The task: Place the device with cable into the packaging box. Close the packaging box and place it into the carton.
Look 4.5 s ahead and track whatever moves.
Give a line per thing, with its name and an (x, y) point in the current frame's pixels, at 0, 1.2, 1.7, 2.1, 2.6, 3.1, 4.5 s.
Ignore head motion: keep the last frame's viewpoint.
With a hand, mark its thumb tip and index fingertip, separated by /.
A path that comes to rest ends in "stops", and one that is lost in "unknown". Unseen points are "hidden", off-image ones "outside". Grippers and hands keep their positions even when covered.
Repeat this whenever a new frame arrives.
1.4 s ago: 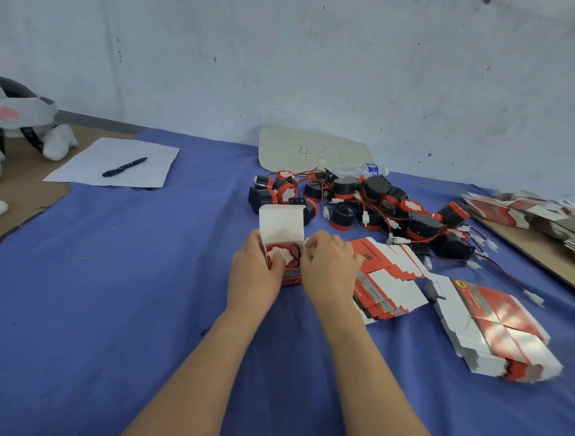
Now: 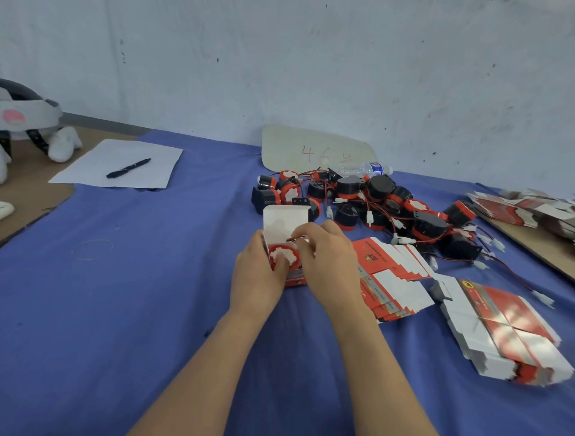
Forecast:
red and white packaging box: (287, 257) (289, 259) (289, 259) (289, 259) (294, 260) (293, 263) (298, 265)
round black and red device with cable: (285, 257) (286, 258) (285, 258) (287, 258) (288, 259) (294, 266) hidden
left hand: (280, 247)/(273, 231) (281, 250)/(275, 238) (284, 249)/(277, 237) (282, 251)/(276, 237) (284, 251)/(279, 236) (285, 255)/(278, 237) (284, 253)/(295, 236)
right hand: (301, 235)/(295, 232) (308, 241)/(305, 238) (299, 242)/(295, 240) (309, 244)/(306, 240) (305, 256)/(309, 241) (304, 265)/(299, 257) (304, 253)/(300, 238)

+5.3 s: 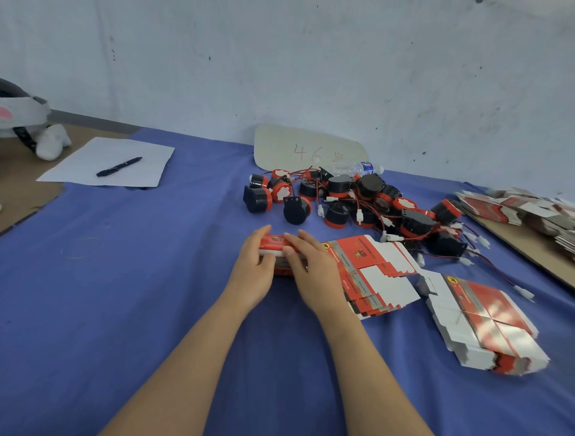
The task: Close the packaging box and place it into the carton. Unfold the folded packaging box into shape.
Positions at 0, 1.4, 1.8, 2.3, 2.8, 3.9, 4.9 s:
red and white packaging box: (279, 253) (413, 207) outside hidden hidden hidden hidden
red and white packaging box: (485, 316) (485, 316) (485, 316) (485, 316) (512, 308) (266, 227) (287, 247)
left hand: (268, 247)/(270, 224) (408, 189)/(399, 172) outside (535, 286)/(515, 269) (477, 282)/(448, 253) (244, 208)/(219, 194) (267, 220)/(265, 195)
right hand: (285, 247)/(283, 232) (456, 216)/(470, 194) unknown

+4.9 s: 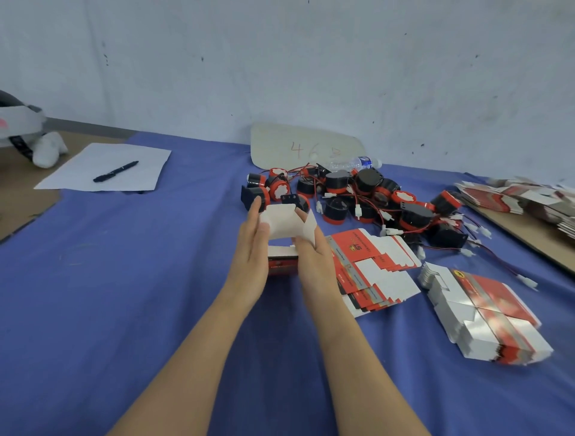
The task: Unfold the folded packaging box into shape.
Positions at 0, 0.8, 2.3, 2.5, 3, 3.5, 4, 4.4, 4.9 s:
red and white packaging box: (284, 245) (279, 247) (282, 234) (277, 231) (268, 253) (266, 262) (280, 267) (285, 275) (282, 275)
left hand: (263, 218)/(260, 193) (259, 240)/(267, 206) (257, 217)/(268, 217) (267, 226)/(264, 205) (242, 252)/(243, 232) (239, 237)/(260, 231) (267, 218)/(277, 238) (266, 228)/(270, 229) (247, 218)/(266, 227)
right hand: (294, 241)/(292, 206) (286, 229)/(276, 212) (287, 237)/(308, 191) (293, 233)/(314, 207) (286, 236)/(291, 231) (271, 248)/(273, 235) (286, 224)/(287, 240) (290, 227)/(290, 237) (294, 235)/(291, 247)

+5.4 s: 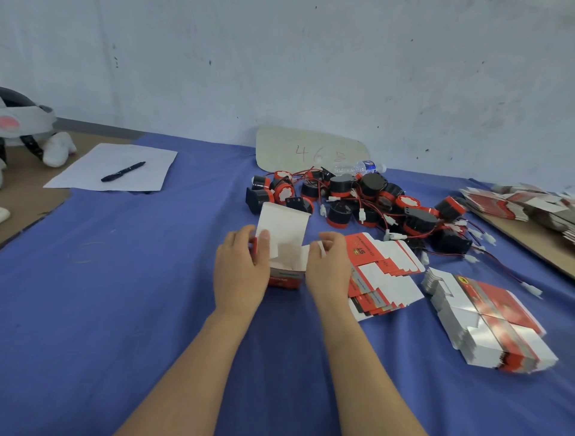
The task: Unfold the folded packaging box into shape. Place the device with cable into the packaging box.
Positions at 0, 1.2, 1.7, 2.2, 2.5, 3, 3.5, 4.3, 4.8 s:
red and white packaging box: (284, 254) (248, 237) (253, 234) (282, 250) (281, 251) (277, 252) (281, 254) stops
round black and red device with cable: (300, 206) (293, 204) (288, 208) (293, 211) (275, 241) (269, 251) stops
left hand: (272, 232)/(260, 229) (223, 238)/(211, 218) (231, 238)/(235, 240) (251, 236)/(259, 253) (265, 233)/(265, 250) (281, 248)/(264, 241) (279, 247)/(264, 237) (283, 248)/(268, 238) (285, 249)/(269, 240)
right hand: (320, 242)/(320, 235) (296, 207)/(309, 183) (305, 207)/(305, 207) (315, 220)/(303, 205) (298, 238)/(285, 233) (295, 246)/(287, 252) (326, 198)/(302, 228) (313, 245)/(303, 247) (303, 245)/(304, 260)

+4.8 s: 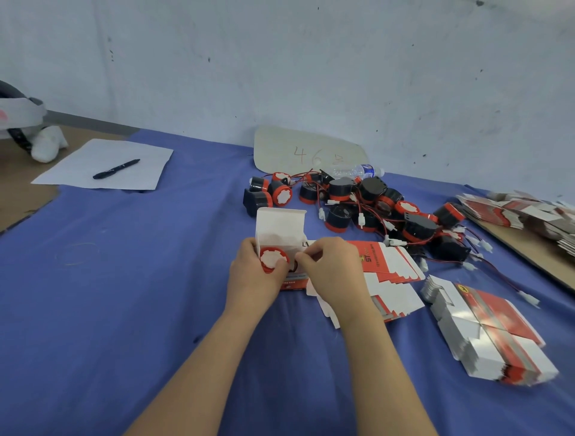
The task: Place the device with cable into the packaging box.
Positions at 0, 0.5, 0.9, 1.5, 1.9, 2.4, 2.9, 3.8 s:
right hand: (302, 250)/(302, 265) (324, 244)/(315, 232) (306, 237)/(299, 231) (310, 250)/(310, 240) (301, 249)/(288, 249) (292, 252)/(295, 257) (292, 244)/(290, 234) (304, 239)/(304, 246)

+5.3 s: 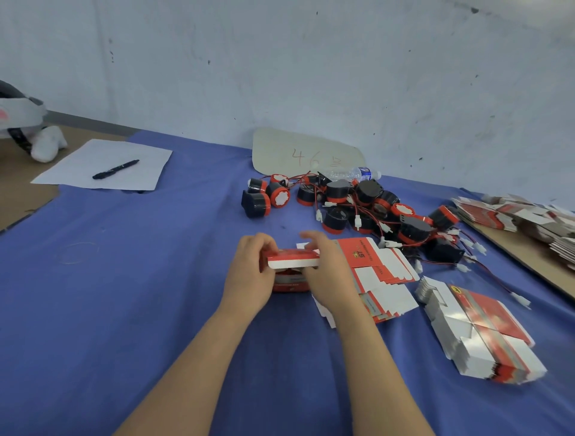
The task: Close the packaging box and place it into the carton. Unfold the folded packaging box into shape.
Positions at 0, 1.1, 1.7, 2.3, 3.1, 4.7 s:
red and white packaging box: (291, 270) (289, 270) (286, 270) (284, 266) (288, 266) (395, 200)
left hand: (263, 258)/(276, 248) (278, 252)/(282, 236) (271, 252)/(284, 242) (275, 249)/(270, 248) (276, 250)/(268, 231) (364, 178)/(362, 163)
right hand: (303, 261)/(303, 229) (286, 262)/(288, 241) (296, 249)/(282, 240) (296, 252)/(297, 245) (291, 265)/(292, 239) (409, 202)/(406, 187)

